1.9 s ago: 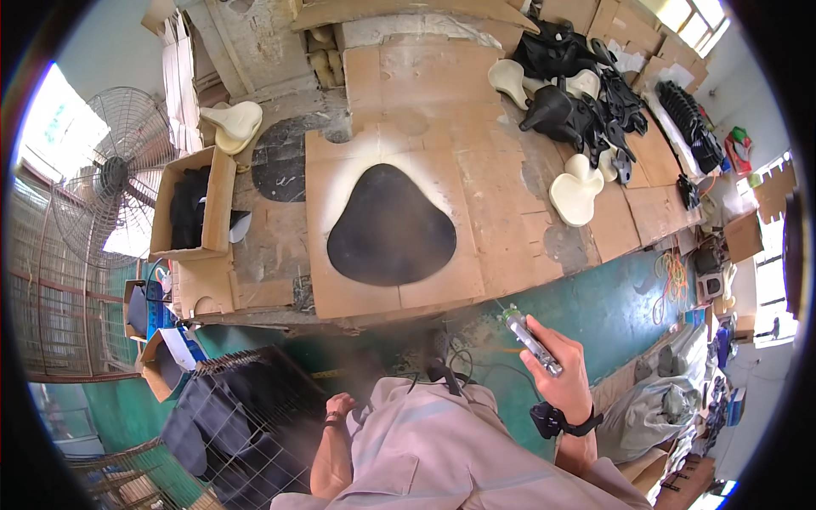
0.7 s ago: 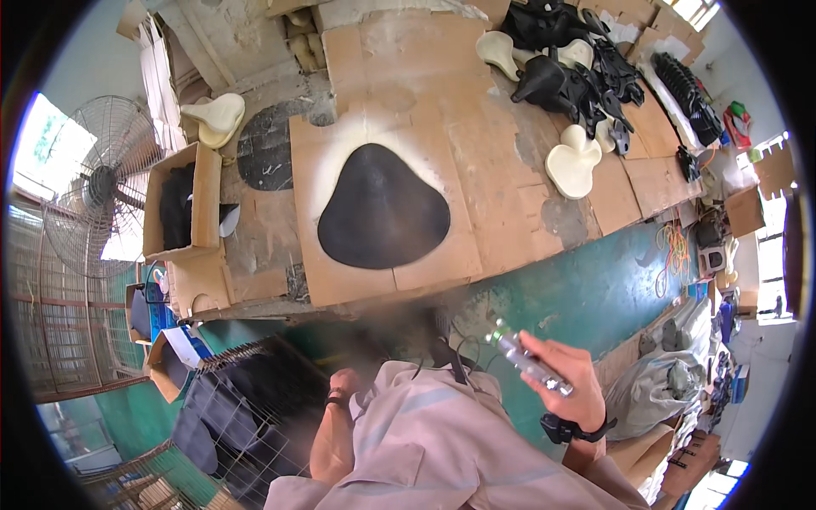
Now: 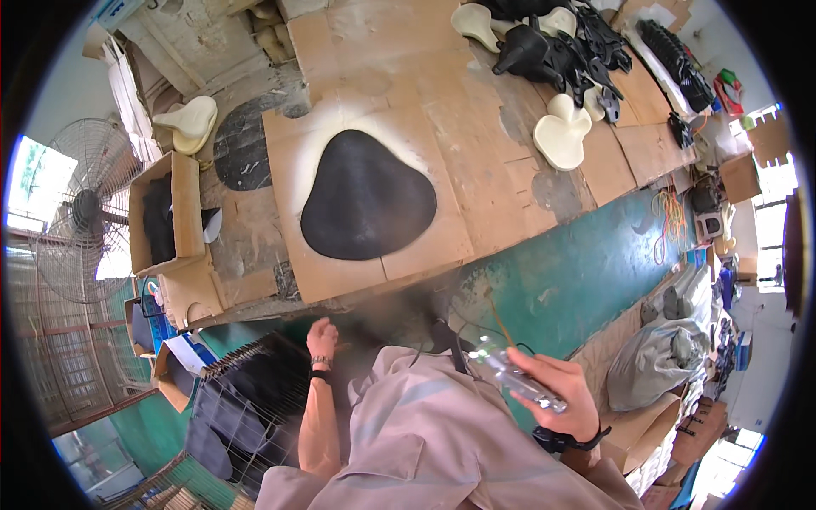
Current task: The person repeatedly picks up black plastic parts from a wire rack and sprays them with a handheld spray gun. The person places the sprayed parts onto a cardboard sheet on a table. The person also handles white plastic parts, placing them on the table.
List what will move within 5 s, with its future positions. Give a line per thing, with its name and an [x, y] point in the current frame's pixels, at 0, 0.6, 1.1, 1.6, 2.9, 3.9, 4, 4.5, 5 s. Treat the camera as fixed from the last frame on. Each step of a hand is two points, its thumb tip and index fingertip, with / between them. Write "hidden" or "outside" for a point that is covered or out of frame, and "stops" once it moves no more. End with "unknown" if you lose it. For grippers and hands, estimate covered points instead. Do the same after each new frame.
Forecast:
metal spray gun: [515, 376] [533, 385] [531, 377] [543, 314] [370, 346] [298, 408] [293, 413] [300, 421] [310, 412]
black saddle cover: [366, 199] [366, 199] [364, 198] [367, 195] outside [248, 504] [220, 488] stops
black saddle cover: [219, 427] [219, 427] [219, 427] [219, 427] [219, 427] [219, 427] [219, 427] [230, 429] [228, 409]
left hand: [330, 325]/[328, 320] [326, 251]/[314, 243] [324, 233]/[323, 234] [321, 233]/[323, 231] outside/[217, 506] [287, 508]/outside [266, 492]/[262, 498] [233, 470]/[234, 467] [239, 479]/[242, 476]
right hand: [527, 393]/[516, 347] [529, 399]/[536, 356] [524, 392]/[532, 351] [538, 329]/[543, 288] [390, 360]/[359, 341] [308, 421]/[297, 402] [306, 427]/[292, 408] [309, 432]/[291, 410] [321, 425]/[302, 403]

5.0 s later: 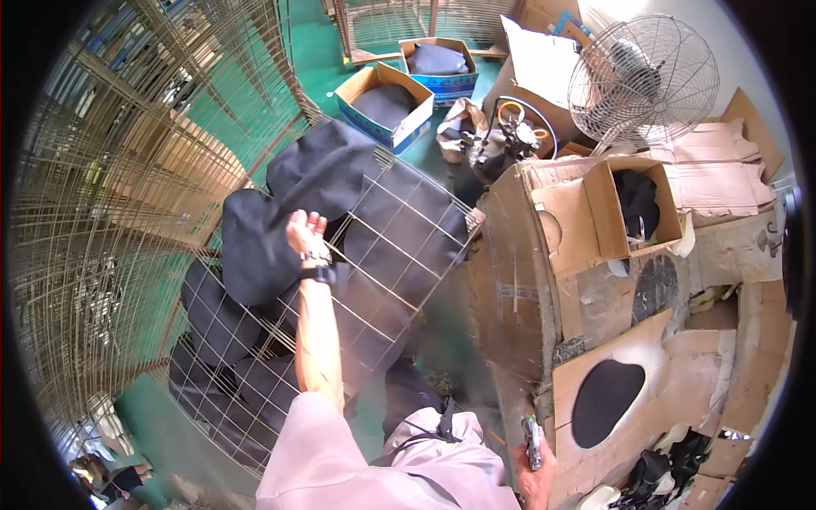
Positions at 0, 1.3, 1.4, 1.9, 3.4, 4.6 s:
metal spray gun: [532, 441] outside outside outside outside outside
left hand: [295, 214]/[297, 214] [439, 369]/[441, 368] [442, 369]/[443, 369] [435, 373]/[435, 368] [453, 369]/[451, 366] [484, 365]/[484, 361]
right hand: [522, 454]/[535, 429] outside outside outside outside outside

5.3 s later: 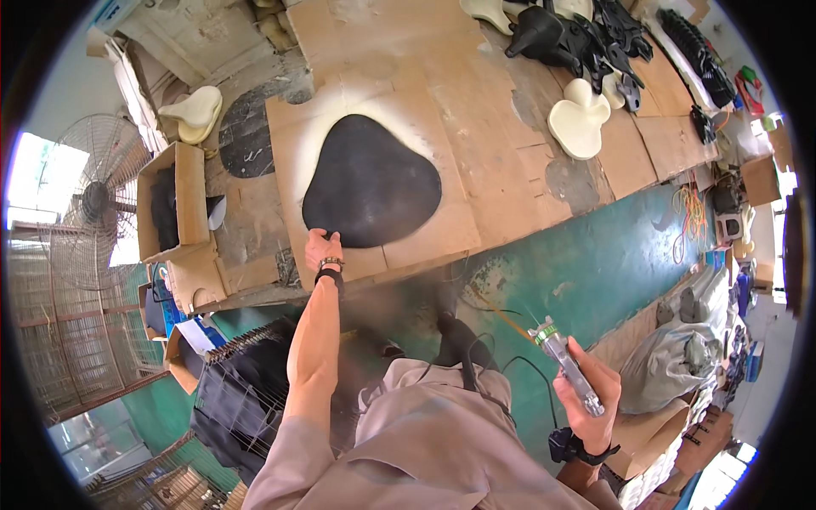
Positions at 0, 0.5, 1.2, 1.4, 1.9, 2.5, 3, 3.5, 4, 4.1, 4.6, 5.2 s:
metal spray gun: [569, 368] [561, 319] [486, 322] [431, 367] [334, 445] [331, 452] [409, 408] [543, 364] [529, 371] [541, 367] [572, 331] [540, 358]
black saddle cover: [370, 186] [380, 179] [168, 413] outside outside outside hidden hidden hidden hidden hidden hidden
left hand: [333, 238]/[324, 235] [318, 214]/[317, 216] [208, 409]/[209, 407] [276, 508]/[255, 493] outside [354, 509]/[367, 508] [339, 399]/[334, 388] [373, 406]/[374, 403] [360, 377]/[357, 370] [364, 381]/[363, 373] [362, 387]/[361, 381] [370, 392]/[369, 387]
right hand: [553, 385]/[567, 343] [556, 332]/[559, 295] [497, 337]/[480, 306] [445, 377]/[416, 358] [349, 445]/[318, 443] [342, 456]/[319, 448] [422, 418]/[397, 397] [533, 380]/[542, 343] [531, 387]/[522, 348] [541, 384]/[536, 342] [562, 348]/[571, 309] [538, 368]/[540, 328]

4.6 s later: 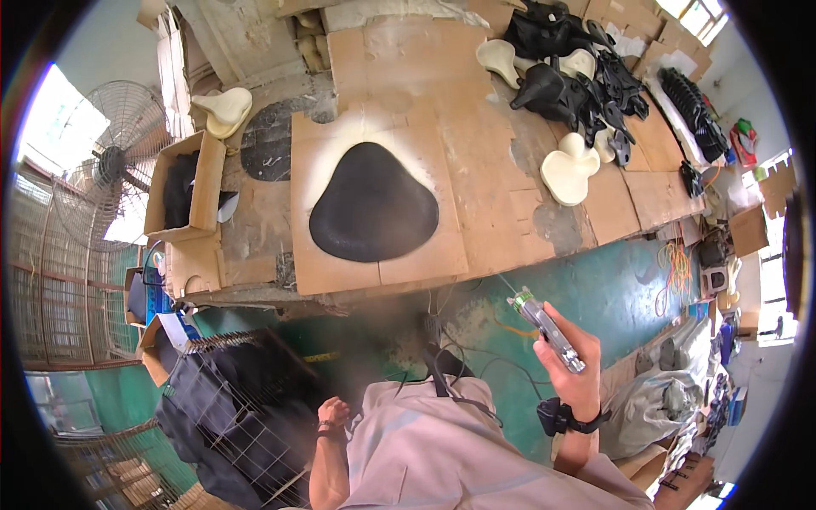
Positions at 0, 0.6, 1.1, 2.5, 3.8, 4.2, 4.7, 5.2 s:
metal spray gun: [548, 329] [519, 349] [522, 333] [563, 343] [404, 368] [332, 441] [303, 457] [291, 462]
black saddle cover: [372, 208] [372, 208] [372, 208] [375, 207] outside outside outside outside
left hand: [339, 399]/[338, 394] [346, 405]/[345, 402] [344, 392]/[343, 388] [339, 253]/[330, 246] outside outside outside outside
right hand: [539, 345]/[547, 309] [517, 359]/[519, 320] [517, 354]/[523, 310] [551, 359]/[558, 324] [420, 376]/[391, 364] [340, 446]/[322, 439] [311, 462]/[300, 455] [296, 467]/[289, 458]

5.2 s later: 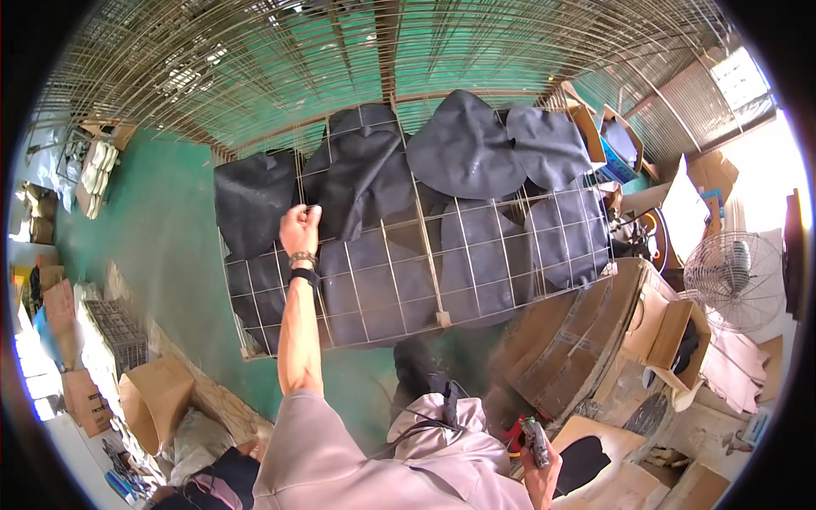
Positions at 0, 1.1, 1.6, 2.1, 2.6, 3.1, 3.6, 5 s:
metal spray gun: [535, 441] [530, 440] [530, 437] [534, 438] [540, 459] outside outside outside
black saddle cover: [357, 176] [357, 179] [345, 153] [353, 173] [363, 164] hidden hidden hidden
left hand: [304, 212]/[291, 212] [315, 160]/[315, 160] [280, 148]/[288, 141] [297, 199]/[300, 195] [389, 197]/[384, 179] [469, 378]/[468, 371] [518, 404]/[517, 400] [593, 457]/[593, 463]
right hand: [529, 445]/[531, 425] [518, 451]/[530, 427] [518, 447]/[528, 423] [521, 450]/[533, 426] [532, 466]/[543, 443] outside outside outside

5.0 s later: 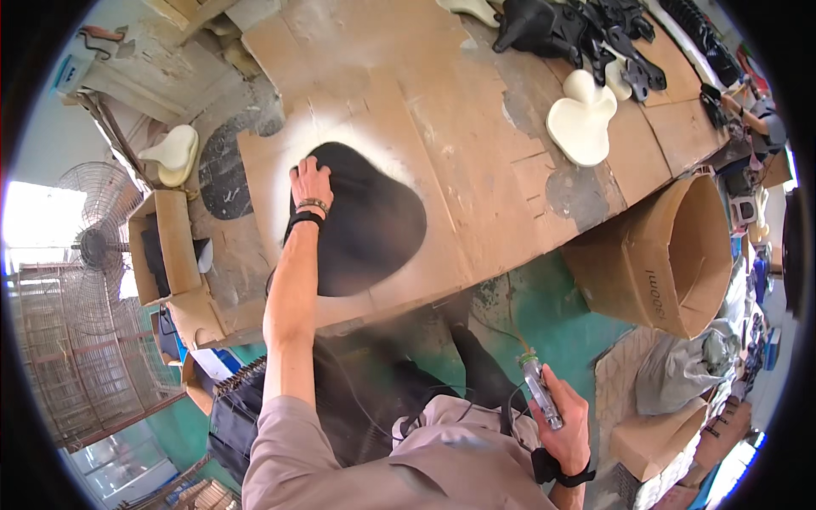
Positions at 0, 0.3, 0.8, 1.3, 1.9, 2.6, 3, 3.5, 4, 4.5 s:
metal spray gun: [541, 389] [550, 372] [543, 399] [523, 453] [475, 460] [522, 444] [536, 433] [512, 403] [490, 430] [493, 436]
left hand: [322, 182]/[327, 168] [323, 184]/[325, 163] [370, 262]/[342, 236] [358, 311]/[334, 291] [363, 406]/[355, 402] [355, 340]/[347, 328] [392, 300]/[390, 287] [369, 357]/[368, 348] [366, 404]/[368, 404] [361, 375]/[360, 370]
right hand: [536, 406]/[548, 367] [543, 385]/[554, 347] [535, 416]/[549, 374] [517, 463]/[527, 432] [471, 471]/[466, 440] [514, 456]/[520, 420] [529, 445]/[539, 408] [502, 417]/[511, 375] [486, 444]/[488, 408] [487, 445]/[490, 412]

